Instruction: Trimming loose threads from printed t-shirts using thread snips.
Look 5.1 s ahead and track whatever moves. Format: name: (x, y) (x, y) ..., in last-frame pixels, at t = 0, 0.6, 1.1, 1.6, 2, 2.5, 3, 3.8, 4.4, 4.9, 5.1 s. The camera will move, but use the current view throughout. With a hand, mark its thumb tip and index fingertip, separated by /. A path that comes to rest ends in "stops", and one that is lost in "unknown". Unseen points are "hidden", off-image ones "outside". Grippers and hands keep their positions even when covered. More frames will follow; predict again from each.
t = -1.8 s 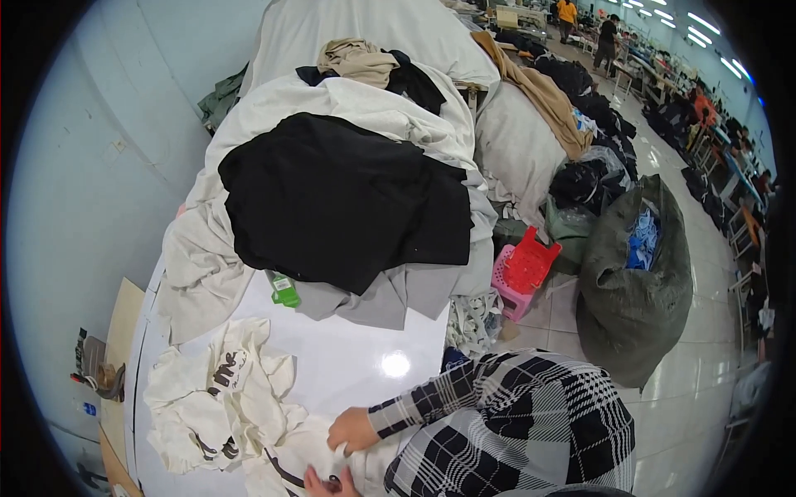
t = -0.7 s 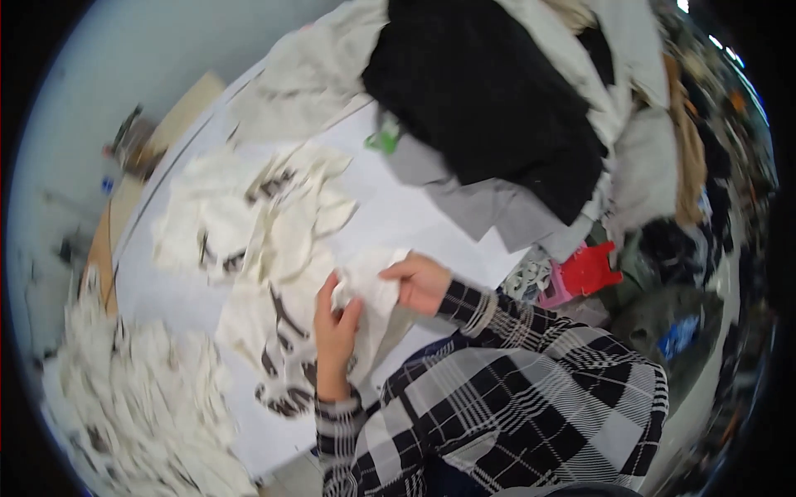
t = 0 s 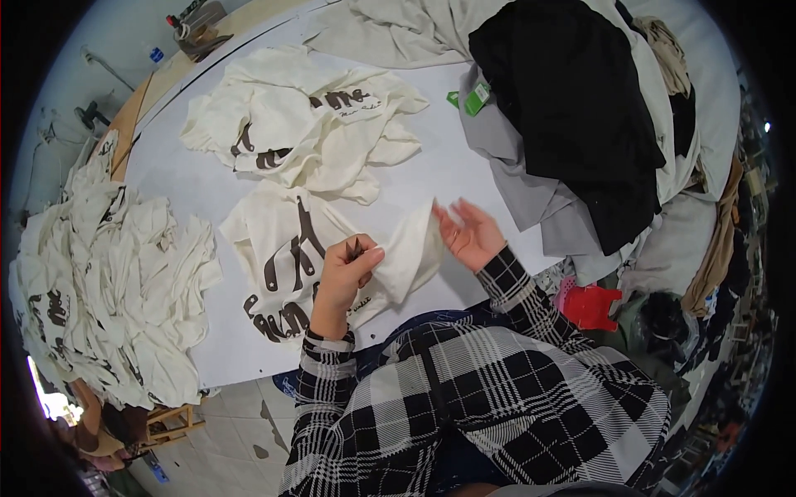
white t-shirt with brown print: (317, 255) (345, 249) (345, 213) (353, 238) (384, 207) (381, 210) (383, 207) (355, 212) stops
metal thread snips with red handle: hidden hidden hidden hidden hidden hidden hidden hidden hidden (405, 225) (424, 222)
left hand: (381, 246)/(378, 252) (325, 227)/(310, 217) (209, 247)/(208, 241) (293, 259)/(280, 248) (250, 225)/(243, 214) (324, 240)/(315, 225) (356, 288)/(346, 270) (435, 241)/(434, 239) (433, 229)/(432, 230) (430, 221)/(431, 228) (444, 225)/(442, 232)
right hand: (461, 206)/(447, 208) (429, 192)/(402, 193) (468, 193)/(442, 177) (460, 220)/(440, 221) (541, 149)/(510, 134) (505, 174)/(504, 163) (485, 201)/(494, 191) (447, 242)/(451, 194) (444, 247)/(446, 203) (453, 239)/(466, 198) (447, 243)/(450, 211)

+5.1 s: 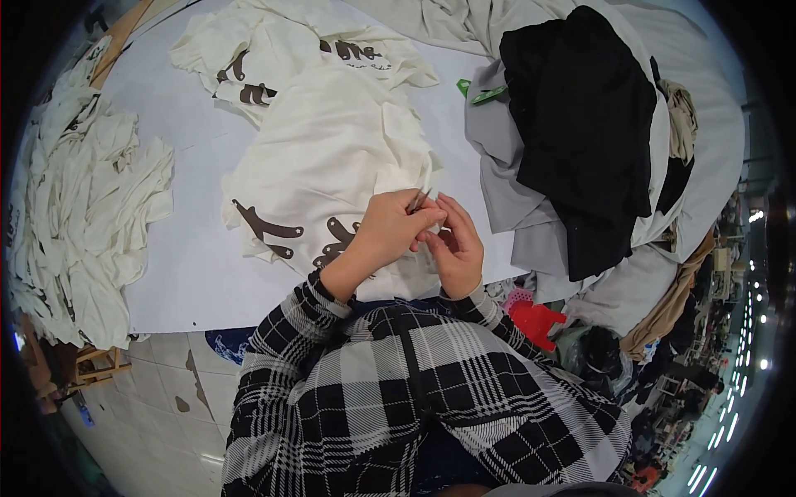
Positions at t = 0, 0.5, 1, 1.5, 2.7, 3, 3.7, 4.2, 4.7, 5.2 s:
metal thread snips with red handle: (417, 203) (419, 215) (422, 227) (429, 223) (434, 222) (432, 221) (410, 225) (423, 225) hidden hidden
left hand: (437, 211)/(431, 218) (441, 196)/(437, 191) (426, 248)/(417, 218) (428, 237)/(421, 213) (432, 238)/(428, 210) (430, 237)/(426, 207) (437, 240)/(425, 196) (437, 241)/(435, 206) (429, 213)/(425, 209) (431, 218)/(427, 214)
right hand: (432, 230)/(445, 198) (435, 218)/(431, 206) (454, 205)/(450, 206) (460, 206)/(456, 207) (467, 211)/(462, 213) (469, 210)/(463, 214) (493, 231)/(488, 235) (456, 236)/(456, 208) (443, 235)/(450, 190) (438, 242)/(446, 195)

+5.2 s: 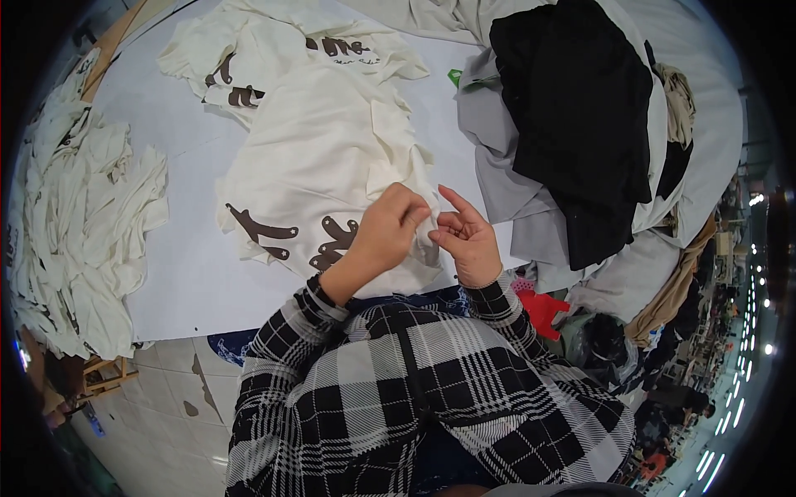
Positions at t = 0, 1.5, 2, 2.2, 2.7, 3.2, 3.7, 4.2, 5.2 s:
white t-shirt with brown print: (330, 176) (333, 176) (324, 177) (325, 176) (317, 178) stops
metal thread snips with red handle: hidden hidden hidden (378, 171) (309, 221) (310, 226) (323, 223) (337, 220) (333, 221)
left hand: (425, 212)/(421, 208) (443, 223)/(437, 221) (404, 218)/(400, 204) (384, 185)/(393, 164) (327, 219)/(308, 202) (324, 212)/(332, 218) (343, 209)/(349, 213) (357, 208)/(360, 215) (352, 213)/(356, 211)
right hand: (433, 237)/(441, 188) (441, 225)/(439, 207) (391, 281)/(382, 277) (409, 264)/(405, 258) (395, 232)/(391, 234) (362, 259)/(363, 238) (399, 225)/(396, 225) (390, 243)/(390, 228) (415, 223)/(406, 226)

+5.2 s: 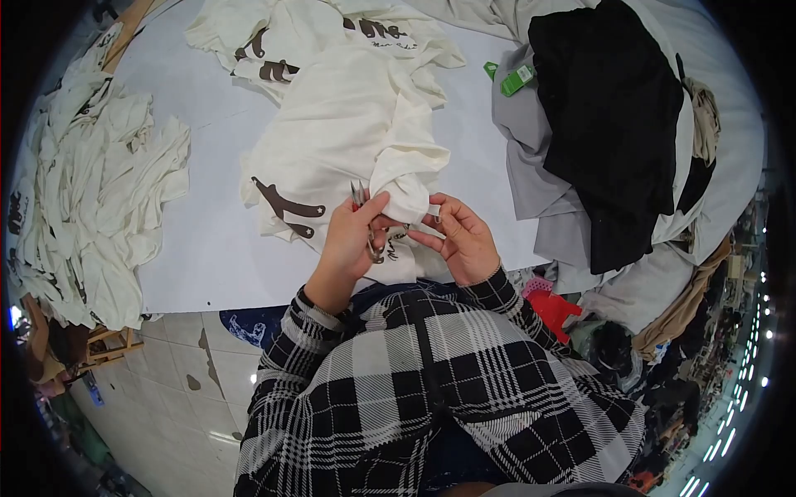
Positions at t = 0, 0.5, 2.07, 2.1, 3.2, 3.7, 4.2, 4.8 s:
metal thread snips with red handle: (362, 203) (413, 219) (392, 167) (384, 159) (427, 201) (401, 182) (399, 190) (399, 218)
left hand: (382, 196)/(386, 194) (406, 236)/(403, 215) (403, 168)/(401, 146) (401, 161)/(402, 142) (447, 201)/(445, 191) (431, 188)/(430, 193) (428, 190)/(427, 197) (420, 222)/(404, 184)
right hand: (447, 211)/(437, 213) (443, 217)/(434, 212) (415, 214)/(411, 189) (425, 204)/(414, 185) (470, 202)/(469, 169) (459, 206)/(489, 164) (458, 200)/(479, 160) (448, 198)/(449, 168)

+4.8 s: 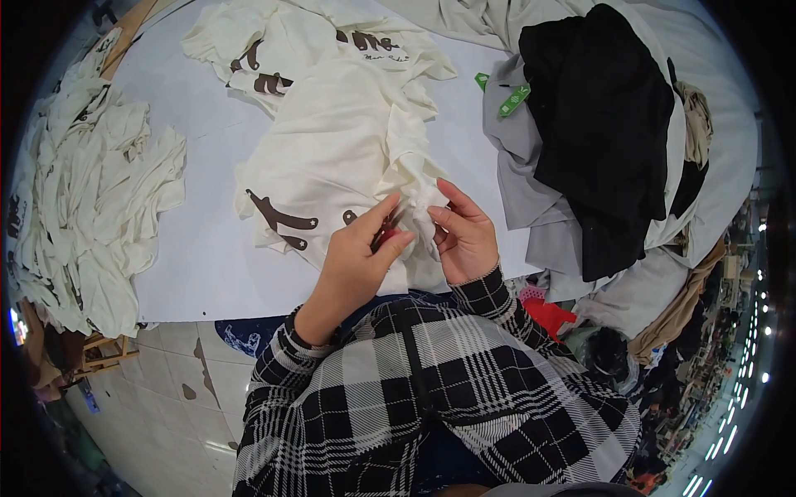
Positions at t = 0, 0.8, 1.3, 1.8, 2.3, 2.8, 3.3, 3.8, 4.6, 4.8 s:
metal thread snips with red handle: (387, 231) (405, 218) (408, 212) (385, 225) (380, 211) (386, 215) (416, 213) (399, 215) (416, 214) (418, 214)
left hand: (407, 235)/(392, 198) (419, 230)/(401, 197) (416, 222)/(408, 201) (412, 215)/(405, 197) (404, 199)/(405, 207) (414, 210)/(413, 198) (422, 223)/(416, 200) (416, 217)/(411, 197) (428, 213)/(420, 200) (427, 211)/(421, 213)
right hand: (435, 210)/(436, 181) (433, 211)/(435, 182) (431, 211)/(435, 183) (440, 211)/(442, 182) (445, 209)/(452, 179) (446, 213)/(459, 181) (442, 212)/(454, 181) (439, 213)/(456, 178) (436, 218)/(456, 181) (443, 216)/(463, 181)

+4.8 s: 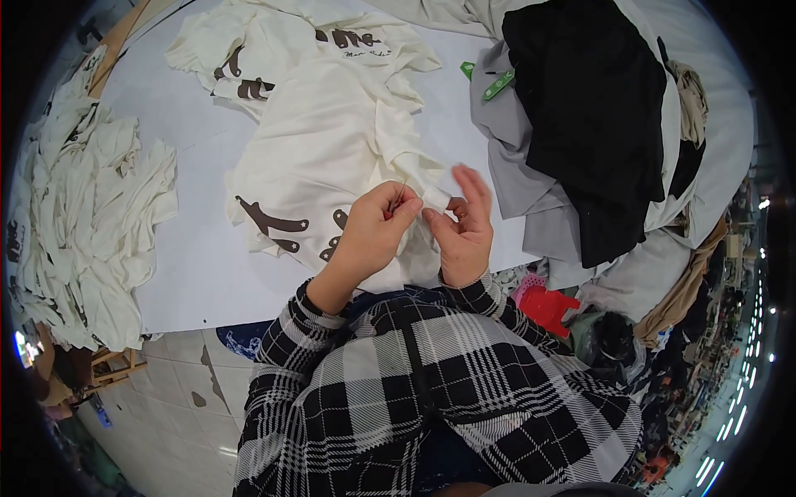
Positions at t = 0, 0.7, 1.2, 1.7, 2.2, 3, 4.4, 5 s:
white t-shirt with brown print: (333, 171) (334, 169) (334, 169) (361, 173) (360, 171) (360, 173) (346, 169) (344, 162)
metal thread snips with red handle: (408, 208) (417, 204) (428, 202) (380, 236) (321, 191) (277, 183) (350, 209) (396, 182)
left hand: (417, 205)/(412, 207) (421, 221)/(411, 192) (426, 216)/(415, 195) (387, 241)/(373, 223) (339, 186)/(338, 198) (285, 165)/(288, 173) (378, 206)/(361, 179) (403, 188)/(386, 174)
right hand: (433, 209)/(452, 172) (446, 195)/(447, 188) (444, 199)/(442, 193) (519, 188)/(522, 185) (397, 268)/(395, 257) (440, 265)/(438, 261) (411, 172)/(392, 144) (399, 219)/(405, 165)

